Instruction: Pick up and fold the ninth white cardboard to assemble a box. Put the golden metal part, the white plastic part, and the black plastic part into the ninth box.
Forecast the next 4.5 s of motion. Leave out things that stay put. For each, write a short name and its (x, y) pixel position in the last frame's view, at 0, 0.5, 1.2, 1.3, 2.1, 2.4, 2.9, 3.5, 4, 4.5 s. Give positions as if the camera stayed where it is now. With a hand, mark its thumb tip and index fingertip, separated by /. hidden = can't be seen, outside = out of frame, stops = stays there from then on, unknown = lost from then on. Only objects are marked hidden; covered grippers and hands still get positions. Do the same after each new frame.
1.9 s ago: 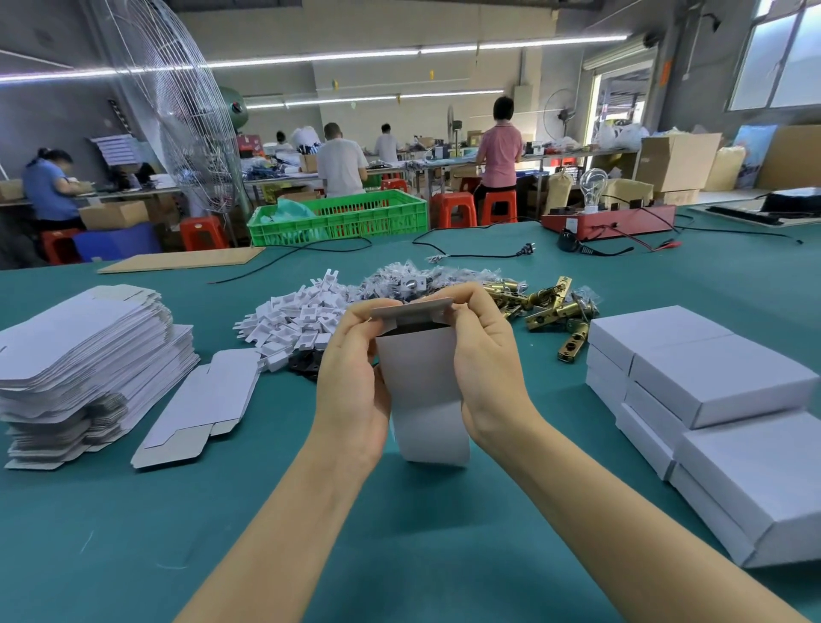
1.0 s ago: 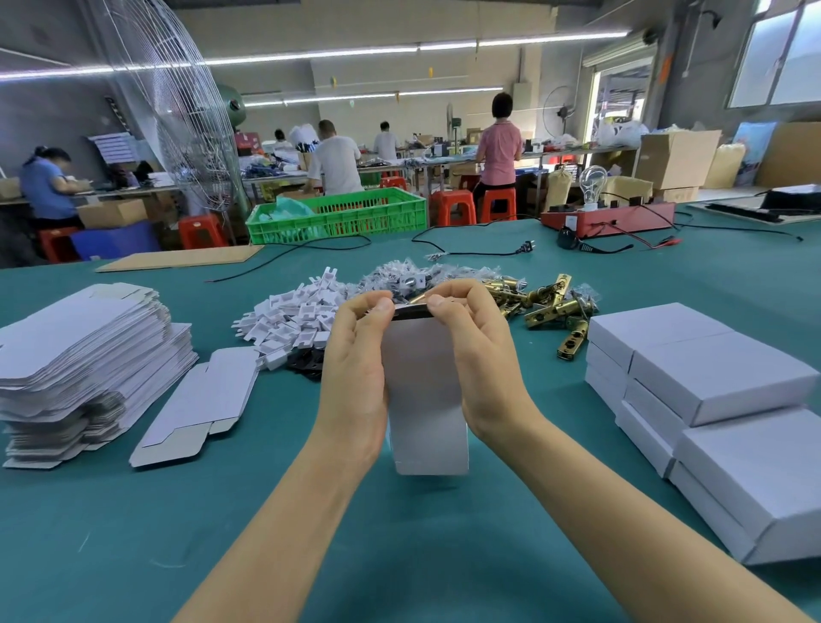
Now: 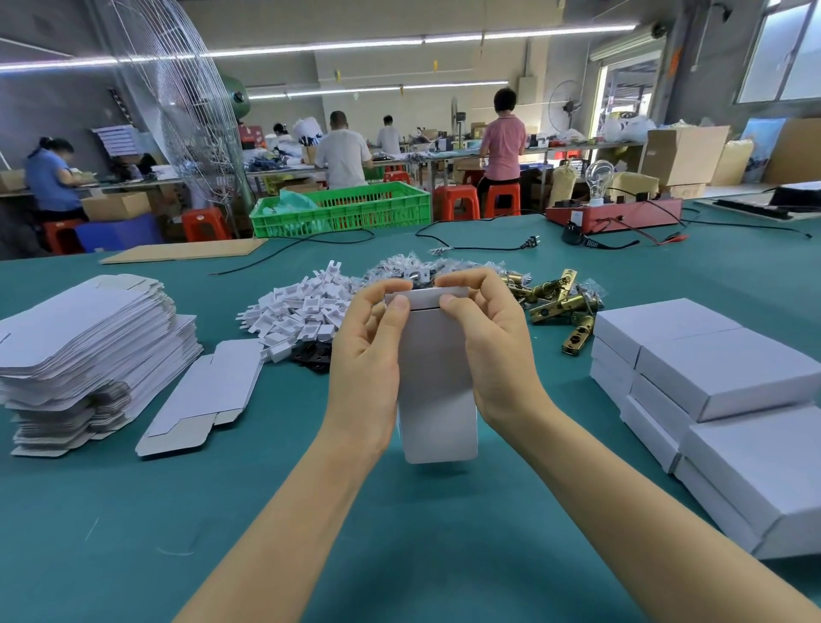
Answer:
white cardboard box: (435, 378) (435, 379) (434, 383) (434, 385) (440, 347) (412, 343) (409, 369) (347, 359) (313, 359) (331, 357)
left hand: (408, 297)/(420, 287) (404, 296)/(415, 293) (398, 307)/(422, 303) (401, 316)/(424, 310) (459, 330)/(447, 291) (453, 367)/(448, 323) (421, 371)/(395, 338) (371, 363)/(344, 349) (329, 350)/(305, 351) (352, 352)/(329, 352)
right hand: (442, 298)/(432, 288) (446, 294)/(436, 292) (446, 299)/(420, 304) (449, 310)/(419, 306) (463, 278)/(446, 297) (432, 316)/(412, 333) (419, 357)/(417, 349) (454, 362)/(446, 359) (510, 394)/(493, 382) (533, 344)/(524, 338)

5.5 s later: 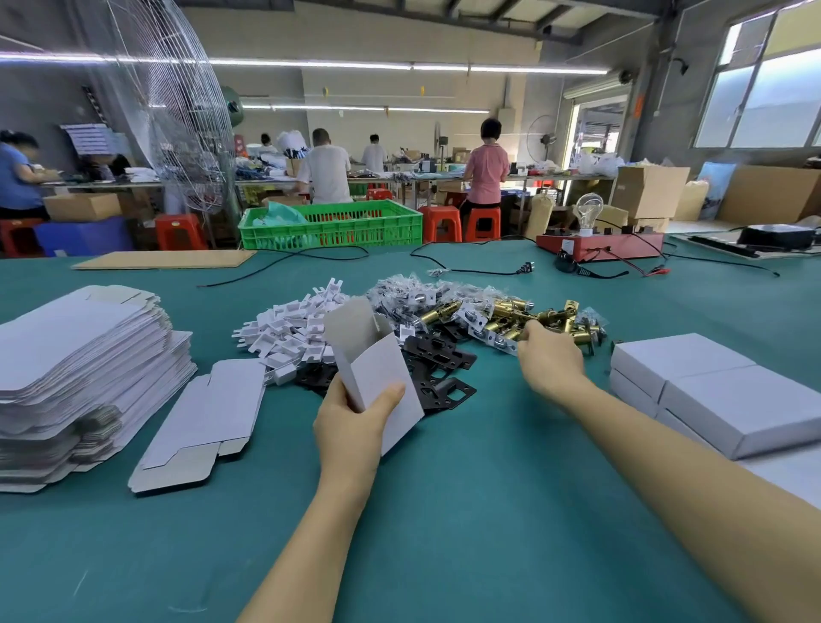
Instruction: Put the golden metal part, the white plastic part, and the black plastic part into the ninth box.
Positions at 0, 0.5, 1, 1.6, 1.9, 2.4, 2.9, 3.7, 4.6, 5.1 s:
white cardboard box: (380, 383) (413, 390) (456, 406) (460, 411) (458, 414) (454, 414) (461, 411) (453, 409) (446, 405) (447, 405)
golden metal latch: (557, 343) (539, 333) (518, 302) (482, 360) (474, 372) hidden hidden hidden hidden hidden
left hand: (400, 384)/(378, 368) (437, 404)/(411, 365) (472, 424)/(458, 394) (475, 426)/(463, 398) (477, 430)/(459, 387) (474, 424)/(451, 404) (477, 421)/(442, 421) (470, 427)/(462, 390) (465, 428)/(453, 394) (463, 425)/(445, 393)
right hand: (532, 339)/(531, 345) (564, 328)/(552, 337) (558, 240)/(544, 267) (486, 296)/(485, 313) (462, 320)/(478, 320) (456, 339)/(475, 339) (474, 349)/(488, 353) (500, 303)/(499, 307) (454, 393)/(437, 399) (452, 393)/(437, 396)

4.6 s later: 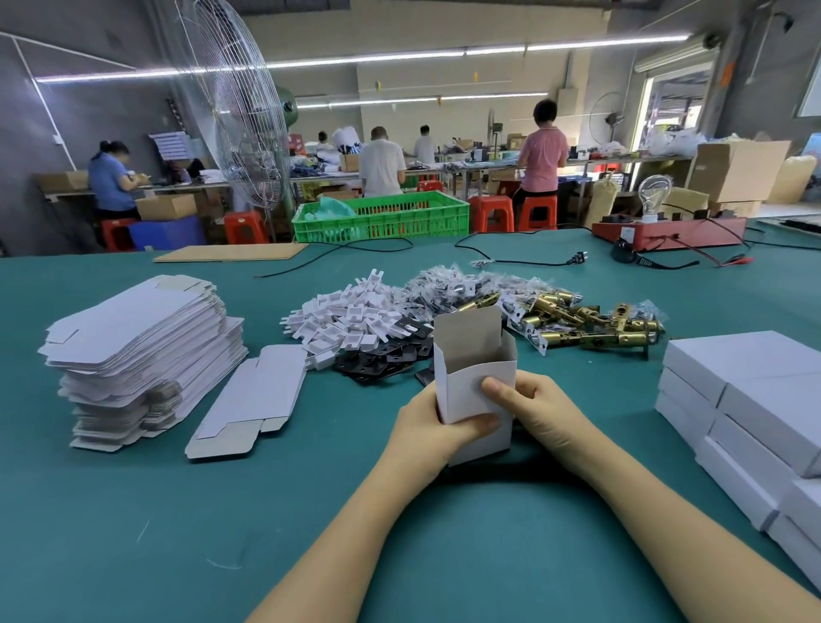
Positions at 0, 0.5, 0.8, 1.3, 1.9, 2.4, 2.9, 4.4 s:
white cardboard box: (476, 396) (476, 396) (480, 391) (482, 392) (483, 393) (473, 397) (473, 399) (508, 375)
white plastic part: hidden hidden hidden hidden (387, 369) (405, 346) (458, 333) hidden
left hand: (495, 420)/(484, 385) (490, 416)/(476, 383) (334, 341)/(339, 345) (323, 359)/(323, 353) (389, 358)/(387, 353) (408, 326)/(419, 324) (455, 301)/(464, 293) (417, 298)/(423, 309)
right hand: (483, 384)/(467, 389) (481, 383)/(466, 385) (484, 379)/(469, 379) (492, 381)/(467, 381) (491, 380)/(466, 377) (479, 382)/(460, 377) (478, 379)/(459, 376) (506, 365)/(501, 361)

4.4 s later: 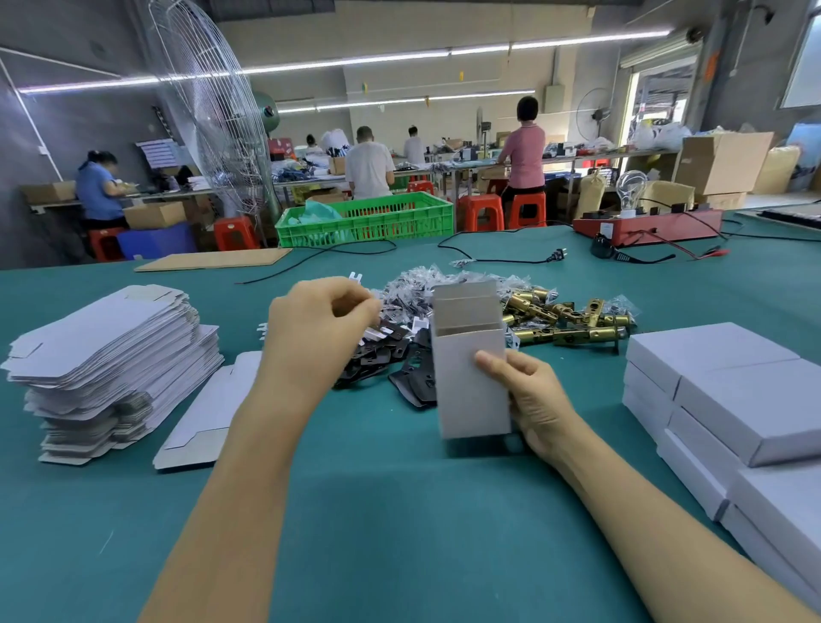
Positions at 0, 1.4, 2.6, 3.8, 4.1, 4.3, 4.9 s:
white cardboard box: (471, 375) (485, 371) (423, 407) (429, 413) (427, 412) (427, 411) (424, 405)
black plastic plate: hidden (416, 388) (393, 286) (431, 360) (441, 365) (443, 372) hidden
left hand: (374, 302)/(380, 313) (402, 371)/(409, 379) (384, 273)/(400, 274) (425, 334)/(433, 342) (439, 345)/(447, 358) (442, 353)/(445, 366) (419, 361)/(423, 338)
right hand: (467, 365)/(465, 361) (492, 357)/(482, 348) (430, 396)/(418, 383) (448, 416)/(423, 393) (447, 412)/(423, 395) (447, 410)/(423, 393) (439, 417)/(420, 387)

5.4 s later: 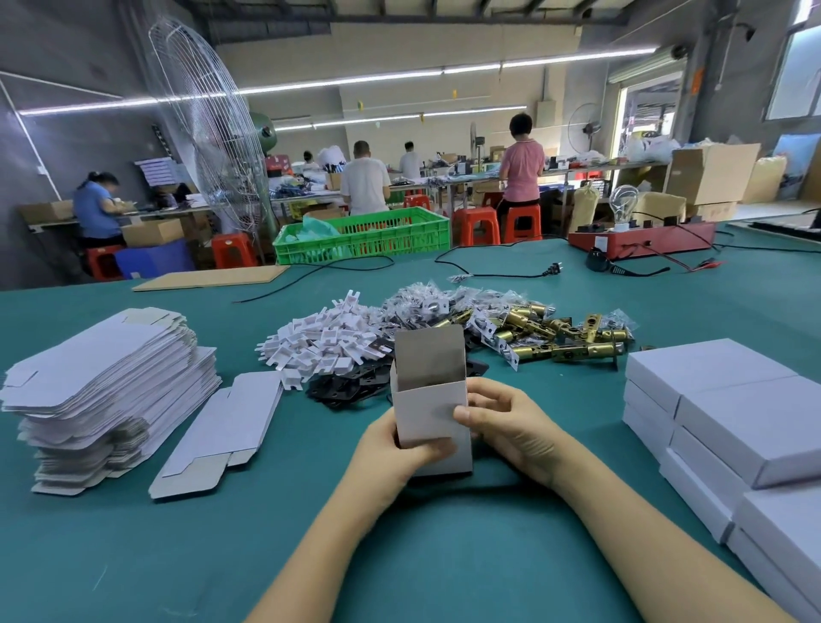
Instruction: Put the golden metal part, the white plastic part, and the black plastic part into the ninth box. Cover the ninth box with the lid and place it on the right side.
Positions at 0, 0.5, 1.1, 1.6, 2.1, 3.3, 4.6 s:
left hand: (455, 449)/(452, 409) (455, 445)/(447, 411) (449, 421)/(442, 403) (449, 419)/(444, 406) (449, 419)/(445, 403) (461, 449)/(454, 414) (453, 440)/(450, 406)
right hand: (452, 414)/(439, 392) (530, 341)/(520, 343) (477, 302)/(476, 293) (454, 326)/(450, 319) (465, 324)/(467, 321) (450, 344)/(442, 343) (463, 317)/(441, 322)

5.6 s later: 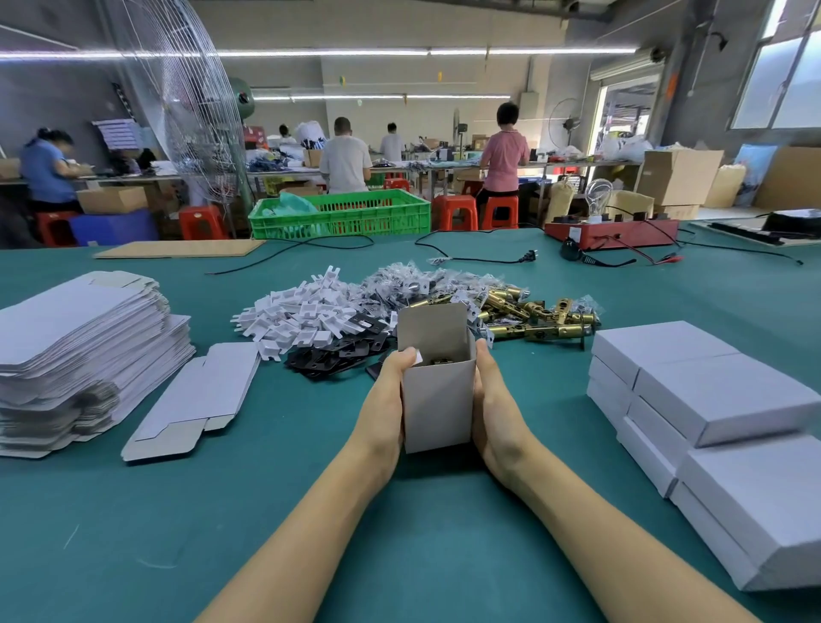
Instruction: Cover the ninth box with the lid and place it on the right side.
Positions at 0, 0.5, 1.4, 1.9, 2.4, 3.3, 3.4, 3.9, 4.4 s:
left hand: (416, 351)/(446, 361) (412, 351)/(431, 324) (431, 358)/(438, 353) (421, 356)/(423, 336) (419, 350)/(433, 341) (416, 357)/(427, 357) (416, 358)/(427, 359) (429, 369)/(406, 326) (416, 381)/(421, 385)
right hand: (471, 338)/(421, 343) (453, 336)/(415, 347) (468, 345)/(444, 352) (462, 353)/(460, 326) (462, 348)/(453, 349) (462, 353)/(449, 350) (461, 354)/(448, 355) (438, 361)/(445, 333) (415, 379)/(460, 338)

